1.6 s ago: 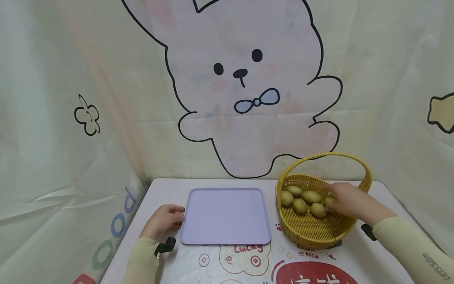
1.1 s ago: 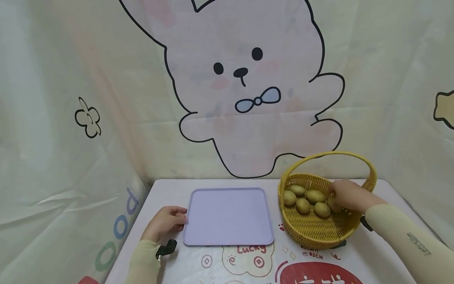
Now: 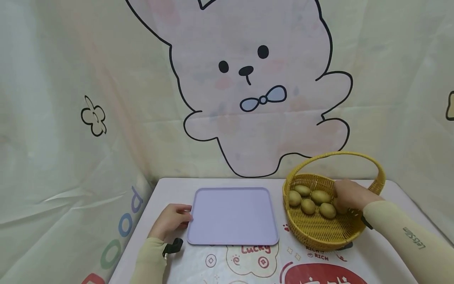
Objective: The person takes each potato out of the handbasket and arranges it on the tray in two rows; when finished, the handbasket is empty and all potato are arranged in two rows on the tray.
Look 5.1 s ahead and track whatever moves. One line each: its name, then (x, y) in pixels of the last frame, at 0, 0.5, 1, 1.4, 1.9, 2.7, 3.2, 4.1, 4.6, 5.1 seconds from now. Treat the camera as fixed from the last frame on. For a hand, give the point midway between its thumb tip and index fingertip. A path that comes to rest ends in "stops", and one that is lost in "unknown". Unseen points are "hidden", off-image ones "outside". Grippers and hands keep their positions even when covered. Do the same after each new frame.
yellow potato: (340, 205) (336, 201) (294, 221) (248, 215) (215, 202) (211, 203) stops
right hand: (346, 205) (340, 202) (298, 221) (251, 214) (218, 201) (215, 202) (219, 204) (316, 214) (329, 193) (328, 195)

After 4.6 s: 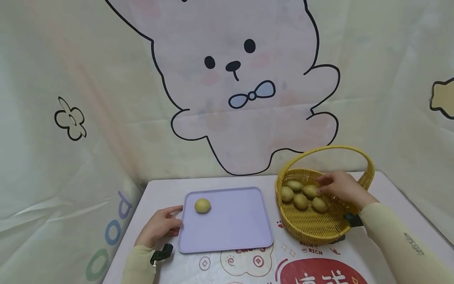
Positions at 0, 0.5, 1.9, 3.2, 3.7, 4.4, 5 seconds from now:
yellow potato: (312, 191) (311, 191) (312, 194) (272, 215) (230, 207) (226, 206) (225, 204)
right hand: (321, 187) (319, 189) (317, 195) (275, 218) (232, 210) (228, 207) (227, 205)

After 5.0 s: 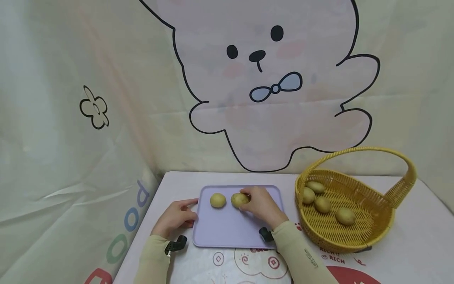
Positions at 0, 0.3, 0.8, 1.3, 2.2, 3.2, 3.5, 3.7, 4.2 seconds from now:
yellow potato: (308, 195) (308, 195) (308, 195) (308, 195) (307, 196) (320, 200) (319, 207) (305, 214) (265, 206)
right hand: (243, 202) (244, 201) (260, 216) (320, 213) (309, 195) (322, 199) (321, 207) (307, 214) (268, 205)

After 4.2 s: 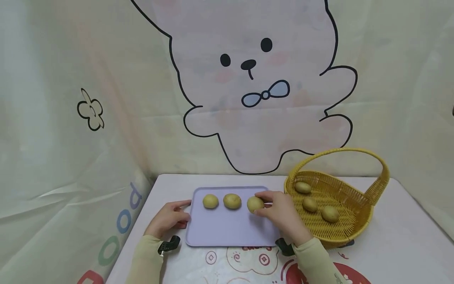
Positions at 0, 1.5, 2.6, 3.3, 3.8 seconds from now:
right hand: (259, 204) (257, 198) (257, 199) (315, 212) (315, 187)

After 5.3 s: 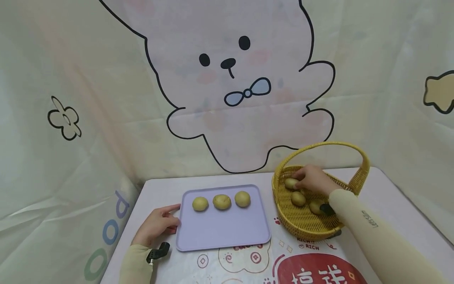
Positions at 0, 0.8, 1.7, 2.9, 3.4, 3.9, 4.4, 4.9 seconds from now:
yellow potato: (292, 184) (286, 198) (204, 226) (198, 231) stops
right hand: (297, 184) (292, 201) (207, 226) (200, 231) (200, 230) (232, 231) (304, 209) (317, 199)

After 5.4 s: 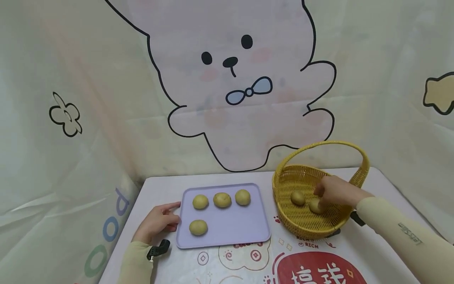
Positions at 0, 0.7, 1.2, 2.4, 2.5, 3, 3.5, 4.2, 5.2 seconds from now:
yellow potato: (316, 205) (316, 205) (317, 196) (237, 216) (231, 217) (223, 221) stops
right hand: (321, 202) (319, 206) (318, 199) (238, 217) (233, 218) (224, 222) (223, 223) (223, 222) (227, 220)

